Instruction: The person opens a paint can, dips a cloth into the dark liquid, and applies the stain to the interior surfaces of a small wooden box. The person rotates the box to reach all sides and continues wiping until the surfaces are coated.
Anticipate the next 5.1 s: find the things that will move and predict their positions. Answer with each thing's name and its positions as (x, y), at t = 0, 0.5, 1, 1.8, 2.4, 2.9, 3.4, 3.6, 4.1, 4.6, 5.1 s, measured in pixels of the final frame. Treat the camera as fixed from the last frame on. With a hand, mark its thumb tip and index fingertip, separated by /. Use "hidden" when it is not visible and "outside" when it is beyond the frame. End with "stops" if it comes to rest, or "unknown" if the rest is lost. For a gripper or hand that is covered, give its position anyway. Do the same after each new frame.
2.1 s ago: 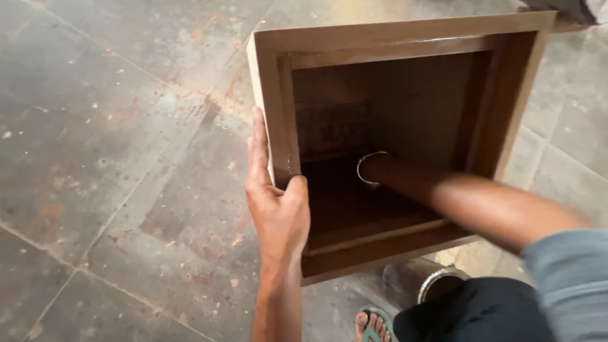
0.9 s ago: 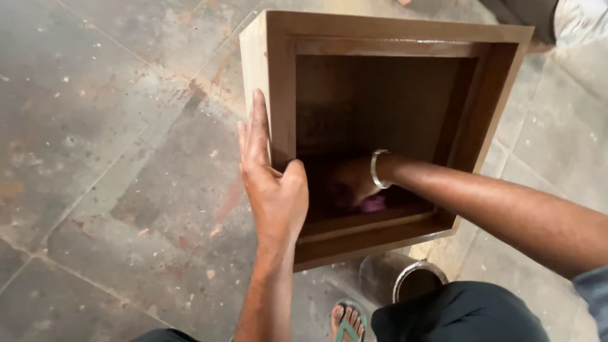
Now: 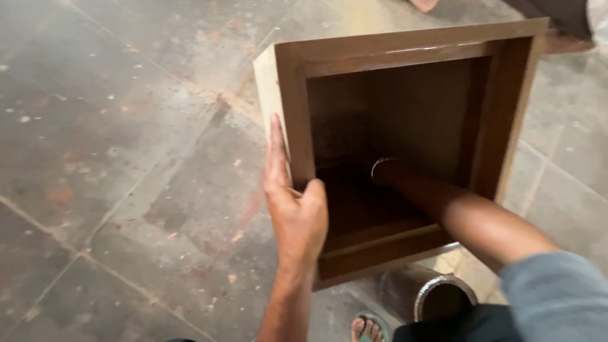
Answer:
open wooden box: (397, 150) (406, 150) (400, 150) (365, 98) (320, 95) (319, 82) (328, 58) (335, 63) (365, 89) (413, 149) (433, 190)
purple-pink cloth: hidden hidden hidden (442, 148) (469, 296) (451, 308) (436, 318) (430, 321) outside (433, 226) (372, 249)
left hand: (312, 185)/(274, 112) (313, 201)/(273, 128) (307, 200)/(265, 131) (280, 92)/(272, 30) (249, 19)/outside (277, 123)/(197, 101) (276, 89)/(230, 32) (277, 78)/(246, 13) (299, 132)/(273, 63) (331, 203)/(305, 143) (321, 237)/(308, 185)
right hand: (381, 180)/(372, 171) (324, 175)/(320, 169) (287, 182)/(283, 178) (468, 146)/(434, 119) (486, 285)/(464, 274) (421, 307)/(421, 308) (409, 308)/(410, 306) (436, 320)/(427, 306) outside/(482, 326) (448, 240)/(428, 216) (373, 256)/(360, 256)

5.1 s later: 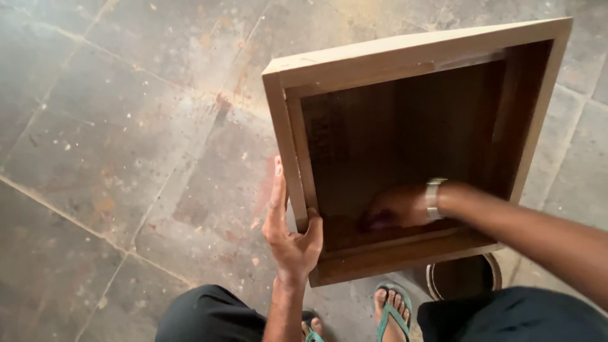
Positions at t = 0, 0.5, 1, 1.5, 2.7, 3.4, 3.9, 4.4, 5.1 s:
open wooden box: (409, 154) (409, 152) (412, 153) (409, 150) (414, 156) (412, 153) (418, 148) (416, 143) (421, 145)
purple-pink cloth: (378, 220) (397, 214) (415, 217) hidden hidden hidden hidden hidden hidden
left hand: (308, 214)/(280, 167) (313, 208)/(284, 162) (322, 212)/(292, 162) (323, 205)/(295, 154) (320, 226)/(290, 177) (320, 218)/(290, 166) (324, 220)/(296, 165) (325, 212)/(298, 155) (331, 215)/(305, 159)
right hand: (378, 227)/(368, 228) (394, 219)/(385, 213) (406, 213)/(390, 210) (409, 177)/(404, 175) (352, 182)/(343, 181) (355, 205)/(341, 206) (377, 171)/(370, 167) (388, 180)/(374, 177) (422, 177)/(416, 177)

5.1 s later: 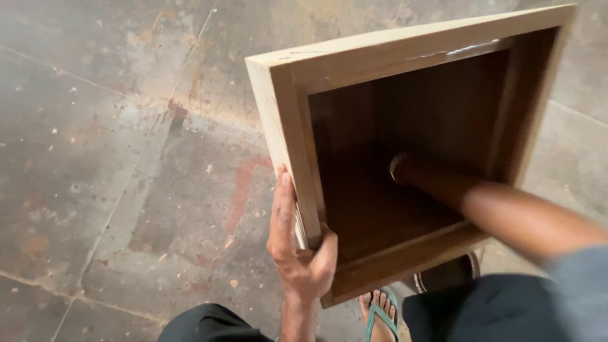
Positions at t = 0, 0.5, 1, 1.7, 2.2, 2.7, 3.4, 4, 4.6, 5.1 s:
open wooden box: (410, 152) (404, 154) (403, 149) (404, 152) (394, 146) (323, 78) (284, 69) (289, 59) (288, 30) (308, 46)
purple-pink cloth: hidden hidden (346, 234) (451, 220) (444, 216) (496, 252) (451, 260) (425, 265) (437, 265) (451, 268)
left hand: (318, 234)/(284, 177) (313, 240)/(274, 183) (310, 231)/(274, 171) (315, 226)/(282, 164) (314, 210)/(279, 150) (226, 89)/(202, 7) outside (261, 127)/(183, 100) (210, 56)/(185, 5) (225, 92)/(194, 41)
right hand: (394, 174)/(387, 174) (308, 183)/(304, 182) (355, 235)/(332, 241) (461, 223)/(434, 212) (460, 232)/(438, 213) (526, 245)/(489, 235) (413, 266)/(411, 267) (427, 259)/(417, 250) (448, 257)/(433, 246) (472, 263)/(442, 249)

